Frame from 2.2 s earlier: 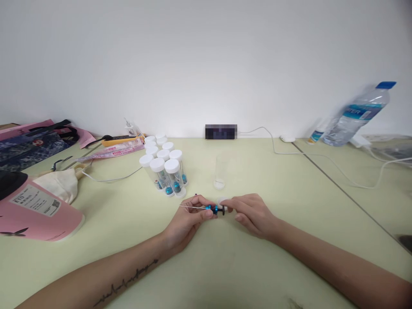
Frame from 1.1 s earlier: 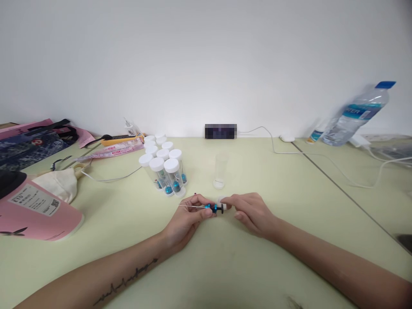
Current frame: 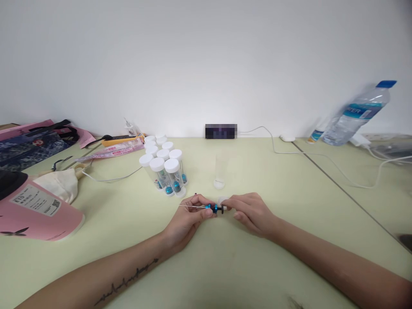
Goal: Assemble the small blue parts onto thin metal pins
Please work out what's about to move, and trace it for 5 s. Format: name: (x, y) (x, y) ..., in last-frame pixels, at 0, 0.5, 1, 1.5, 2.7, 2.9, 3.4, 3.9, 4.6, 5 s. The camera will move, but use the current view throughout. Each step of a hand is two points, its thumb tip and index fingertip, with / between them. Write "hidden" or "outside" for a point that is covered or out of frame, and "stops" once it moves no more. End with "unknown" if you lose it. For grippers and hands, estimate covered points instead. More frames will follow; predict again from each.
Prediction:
right hand: (237, 215)/(223, 207) (237, 215)/(222, 205) (237, 214)/(222, 205) (236, 214)/(223, 207) (224, 216)/(227, 215) (225, 214)/(221, 209) (230, 216)/(225, 212) (232, 218)/(225, 212) (235, 219)/(222, 210) (240, 223)/(222, 210)

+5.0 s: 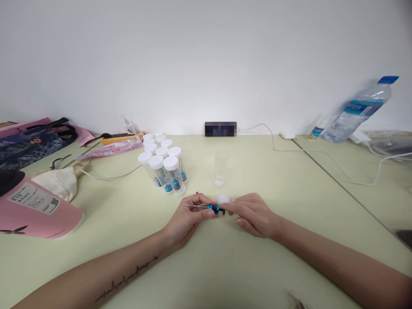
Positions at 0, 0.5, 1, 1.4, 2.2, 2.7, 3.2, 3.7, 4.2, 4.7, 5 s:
blue and black spindle assembly with thin metal pins: (216, 209) (215, 207) (215, 205) (215, 205) (214, 199) (216, 198) (213, 199) (216, 208) (217, 211) (217, 213) (216, 210)
left hand: (216, 213)/(213, 207) (215, 211)/(212, 206) (215, 210)/(212, 205) (216, 209)/(213, 204) (213, 203)/(210, 198) (215, 206)/(213, 200) (213, 204)/(211, 200) (217, 212)/(215, 205) (216, 218)/(214, 207) (218, 221)/(215, 210) (216, 217)/(213, 208)
right hand: (239, 220)/(221, 207) (237, 214)/(223, 205) (238, 210)/(223, 201) (239, 211)/(223, 202) (241, 207)/(222, 193) (245, 201)/(221, 195) (248, 212)/(222, 194) (226, 214)/(223, 209) (228, 214)/(232, 219) (233, 213)/(232, 217) (237, 214)/(224, 211)

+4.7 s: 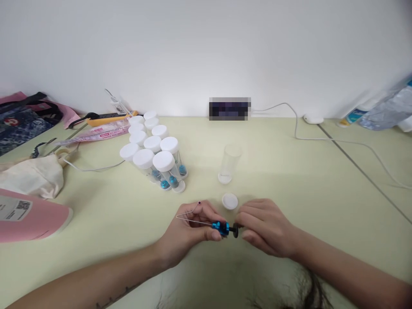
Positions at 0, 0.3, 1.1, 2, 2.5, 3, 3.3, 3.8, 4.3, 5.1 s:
blue and black spindle assembly with thin metal pins: (223, 228) (222, 224) (220, 220) stops
left hand: (223, 239)/(221, 225) (221, 233)/(218, 221) (220, 227)/(218, 217) (217, 223)/(214, 214) (217, 222)/(214, 213) (218, 223)/(215, 213) (222, 228)/(219, 219) (221, 227)/(219, 218) stops
right hand: (245, 236)/(240, 230) (253, 241)/(231, 223) (253, 240)/(226, 213) (250, 234)/(227, 212) (250, 232)/(225, 210) (249, 240)/(223, 210) (231, 233)/(228, 216) (232, 228)/(229, 217) (234, 225)/(230, 217) (233, 225)/(228, 214)

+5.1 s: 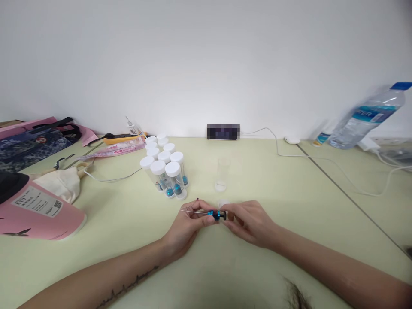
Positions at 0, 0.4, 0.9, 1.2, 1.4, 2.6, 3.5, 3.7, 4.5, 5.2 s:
right hand: (227, 222)/(222, 212) (227, 222)/(223, 214) (227, 222)/(224, 216) (227, 221)/(225, 218) (226, 223)/(225, 217) (226, 225)/(225, 216) (225, 224)/(227, 221) (224, 225)/(224, 213) stops

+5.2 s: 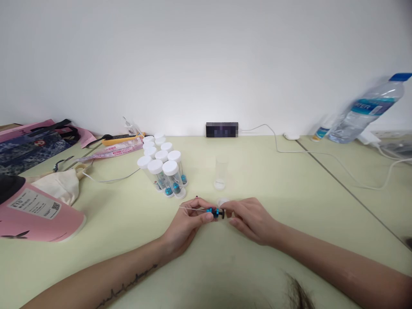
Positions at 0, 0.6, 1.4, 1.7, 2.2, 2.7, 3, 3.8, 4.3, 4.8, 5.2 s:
right hand: (230, 219)/(223, 212) (231, 219)/(221, 208) (230, 217)/(220, 206) (231, 218)/(220, 206) (225, 219)/(222, 212) (225, 218)/(226, 216) (223, 220)/(227, 220) (225, 220)/(223, 214) (225, 219)/(223, 210) (226, 221)/(224, 208) (223, 224)/(222, 208)

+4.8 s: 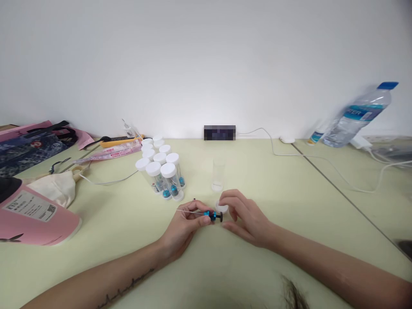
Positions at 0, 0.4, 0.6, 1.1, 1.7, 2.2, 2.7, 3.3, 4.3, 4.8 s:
right hand: (223, 223)/(221, 211) (220, 227)/(219, 210) (221, 222)/(222, 217) (222, 220)/(221, 215) (226, 220)/(220, 214) (230, 218)/(218, 212) (231, 219)/(218, 212) (230, 218)/(219, 210) (230, 220)/(219, 210) (227, 220)/(219, 213)

